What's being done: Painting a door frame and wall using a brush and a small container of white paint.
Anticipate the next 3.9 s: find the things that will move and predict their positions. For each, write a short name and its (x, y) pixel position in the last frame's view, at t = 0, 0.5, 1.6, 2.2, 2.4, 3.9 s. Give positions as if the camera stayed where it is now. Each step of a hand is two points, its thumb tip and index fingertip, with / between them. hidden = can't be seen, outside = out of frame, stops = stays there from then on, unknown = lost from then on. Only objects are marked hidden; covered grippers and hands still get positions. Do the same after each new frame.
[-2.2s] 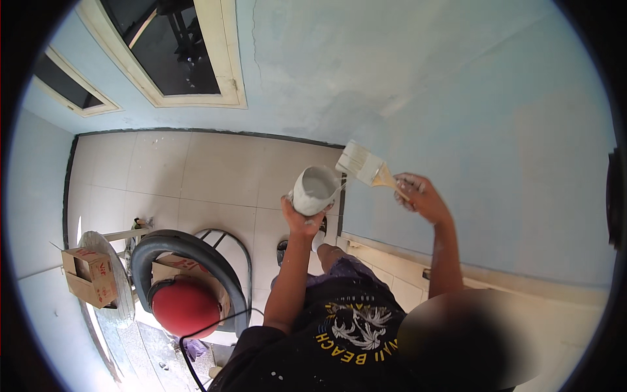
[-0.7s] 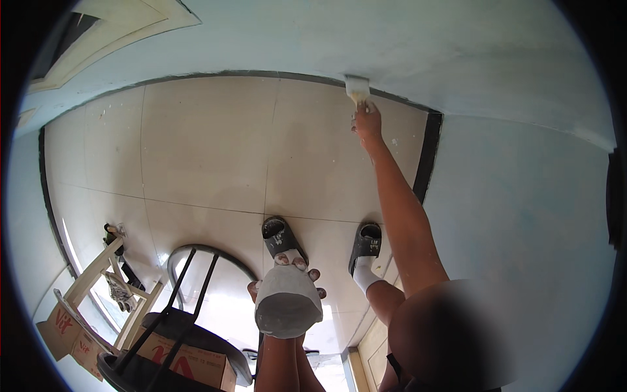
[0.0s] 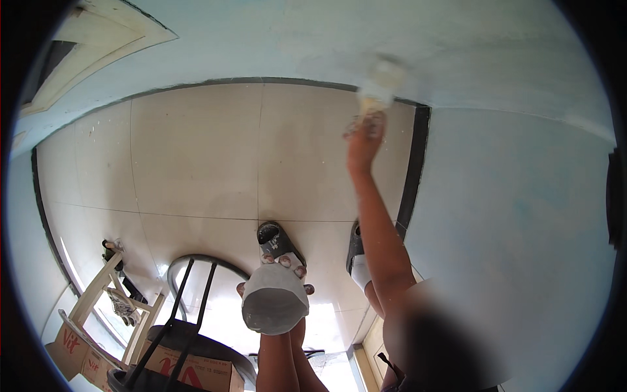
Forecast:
wide paintbrush with wooden handle: (377, 94) (459, 103) (310, 81) (362, 77) (378, 71) (446, 111)
small white paint container: (275, 299) (273, 296) (254, 299) (255, 298) (262, 296) (297, 299)
left hand: (242, 284)/(267, 262) (239, 280)/(266, 257) (221, 284)/(245, 262) (219, 282)/(246, 257) (229, 279)/(255, 257) (261, 289)/(290, 264)
right hand: (367, 113)/(367, 109) (443, 115)/(436, 112) (310, 97)/(306, 103) (363, 95)/(356, 101) (367, 86)/(361, 86) (444, 123)/(433, 125)

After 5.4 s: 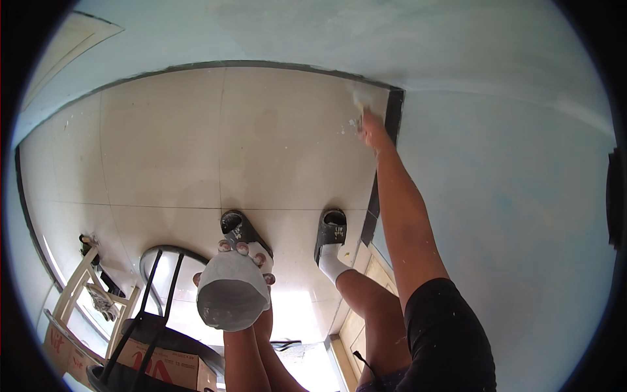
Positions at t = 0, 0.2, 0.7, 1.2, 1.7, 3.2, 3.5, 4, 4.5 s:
wide paintbrush with wooden handle: (360, 104) (434, 83) (337, 100) (405, 43) (553, 142) (404, 96) (395, 99) (331, 85) (311, 78)
small white paint container: (233, 291) (234, 295) (243, 290) (244, 289) (249, 288) (230, 281) (225, 287) (230, 283) (211, 291)
left hand: (194, 278)/(222, 250) (195, 284)/(222, 254) (203, 282)/(231, 253) (210, 282)/(232, 257) (211, 278)/(241, 254) (194, 266)/(219, 237) (188, 269)/(210, 245) (187, 270)/(213, 240) (176, 278)/(195, 248)
right hand: (364, 103)/(358, 115) (429, 102)/(419, 105) (337, 104)/(330, 115) (397, 62)/(382, 71) (497, 119)/(481, 119) (404, 99)/(394, 110) (394, 104)/(384, 114) (334, 91)/(323, 105) (315, 82)/(307, 98)

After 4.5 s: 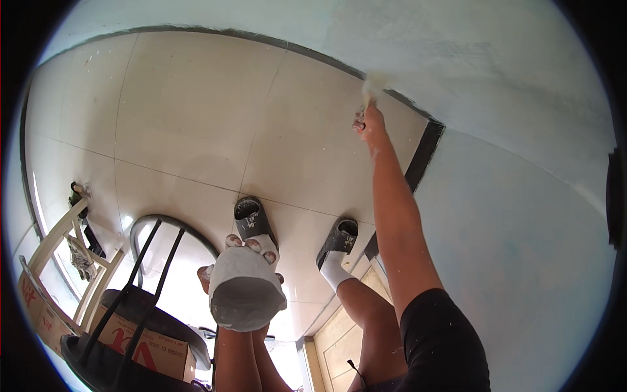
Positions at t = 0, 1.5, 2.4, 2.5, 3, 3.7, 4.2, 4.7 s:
wide paintbrush with wooden handle: (370, 91) (321, 76) (488, 87) (420, 106) (413, 104) (574, 113) hidden (441, 388)
small white paint container: (246, 289) (210, 288) (250, 331) (269, 341) (269, 372) outside outside hidden
left hand: (204, 268)/(234, 238) (179, 270)/(200, 248) (219, 328)/(243, 310) (233, 332)/(261, 315) (248, 366)/(260, 350) outside outside unknown
right hand: (373, 97)/(361, 109) (326, 77)/(314, 91) (483, 101)/(457, 105) (432, 111)/(416, 123) (411, 115)/(398, 127) (571, 151)/(535, 154) (608, 229)/(589, 221) outside

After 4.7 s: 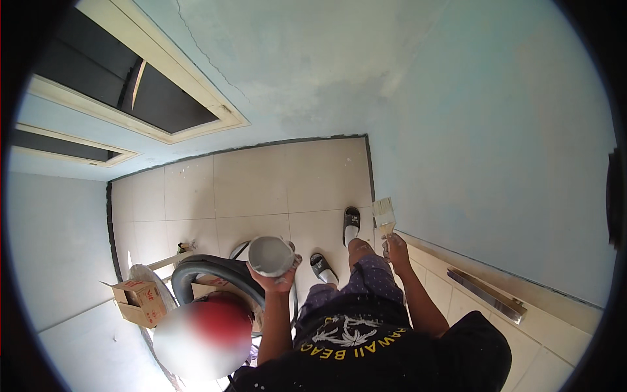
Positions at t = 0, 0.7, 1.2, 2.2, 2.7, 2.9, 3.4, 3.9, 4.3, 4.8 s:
wide paintbrush with wooden handle: (386, 221) (457, 89) (438, 85) (427, 110) (435, 120) (444, 119) (447, 134) (433, 127) (413, 107) (452, 144)
small white paint container: (271, 257) (290, 154) (284, 115) (282, 124) (276, 116) (278, 112) (289, 108) (264, 110) (256, 121) (266, 101)
left hand: (248, 258)/(276, 239) (261, 154)/(296, 138) (251, 115)/(283, 99) (254, 122)/(285, 108) (249, 117)/(280, 102) (249, 111)/(282, 97) (258, 104)/(291, 93) (238, 109)/(272, 91) (228, 116)/(263, 100) (242, 97)/(273, 81)
right hand: (389, 235)/(382, 239) (466, 108)/(450, 109) (447, 102)/(433, 105) (437, 120)/(425, 126) (442, 136)/(429, 140) (449, 138)/(434, 140) (452, 151)/(439, 152) (442, 144)/(429, 147) (424, 122)/(410, 127) (457, 161)/(442, 163)

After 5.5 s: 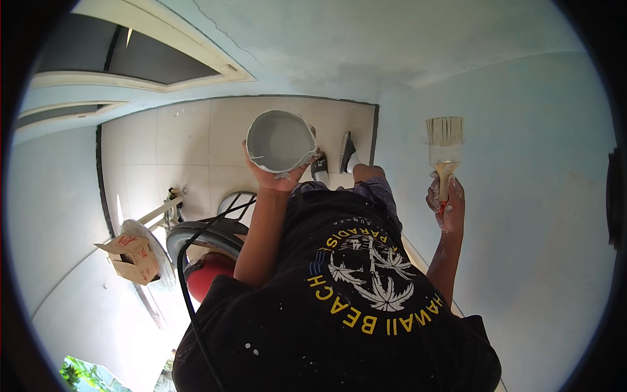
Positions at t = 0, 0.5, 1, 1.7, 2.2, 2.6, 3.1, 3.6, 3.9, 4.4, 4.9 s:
wide paintbrush with wooden handle: (446, 157) (430, 127) (416, 137) (434, 157) (426, 134) (435, 128) (438, 110) (451, 124) (460, 165) (448, 138) (463, 100)
small white paint container: (281, 142) (260, 158) (242, 155) (253, 142) (247, 151) (254, 142) (243, 142) (260, 122) (280, 107) (261, 122) (322, 93)
left hand: (251, 136)/(285, 118) (235, 156)/(266, 133) (218, 145)/(250, 124) (228, 132)/(257, 113) (220, 145)/(247, 125) (219, 137)/(253, 114) (214, 141)/(247, 116) (230, 118)/(269, 97) (249, 100)/(286, 83) (230, 121)/(268, 98) (275, 90)/(323, 72)
right hand: (452, 174)/(433, 174) (441, 147)/(422, 147) (429, 154)/(409, 156) (442, 176)/(422, 173) (436, 156)/(414, 155) (447, 151)/(419, 148) (451, 136)/(423, 130) (458, 148)/(436, 142) (464, 185)/(442, 175) (459, 161)/(434, 155) (488, 132)/(473, 116)

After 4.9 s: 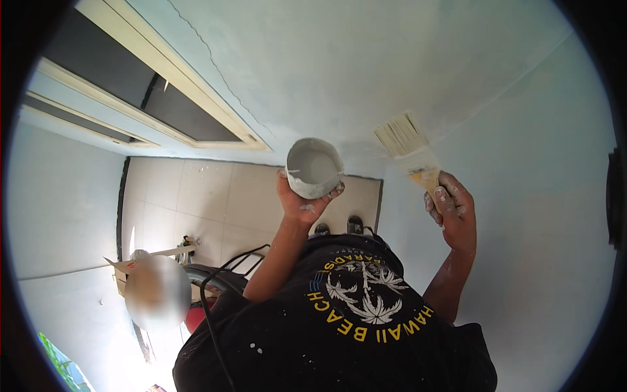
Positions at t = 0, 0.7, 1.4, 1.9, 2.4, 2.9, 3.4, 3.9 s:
wide paintbrush with wooden handle: (417, 164) (242, 225) (351, 224) (408, 250) (396, 285) (375, 310) (327, 256) (315, 250)
small white paint container: (315, 168) (289, 180) (306, 189) (343, 187) (366, 198) (374, 206) (354, 221) (335, 239)
left hand: (280, 163)/(316, 151) (230, 225)/(245, 209) (284, 179)/(312, 172) (325, 167)/(358, 182) (360, 175)/(377, 197) (369, 179)/(384, 204) (357, 190)/(370, 216) (342, 212)/(350, 237)
right hand: (440, 186)/(428, 176) (271, 278)/(269, 255) (365, 263)/(367, 240) (412, 292)/(420, 286) (390, 329)/(399, 322) (342, 366)/(363, 363) (329, 293)/(341, 291) (317, 261)/(325, 260)

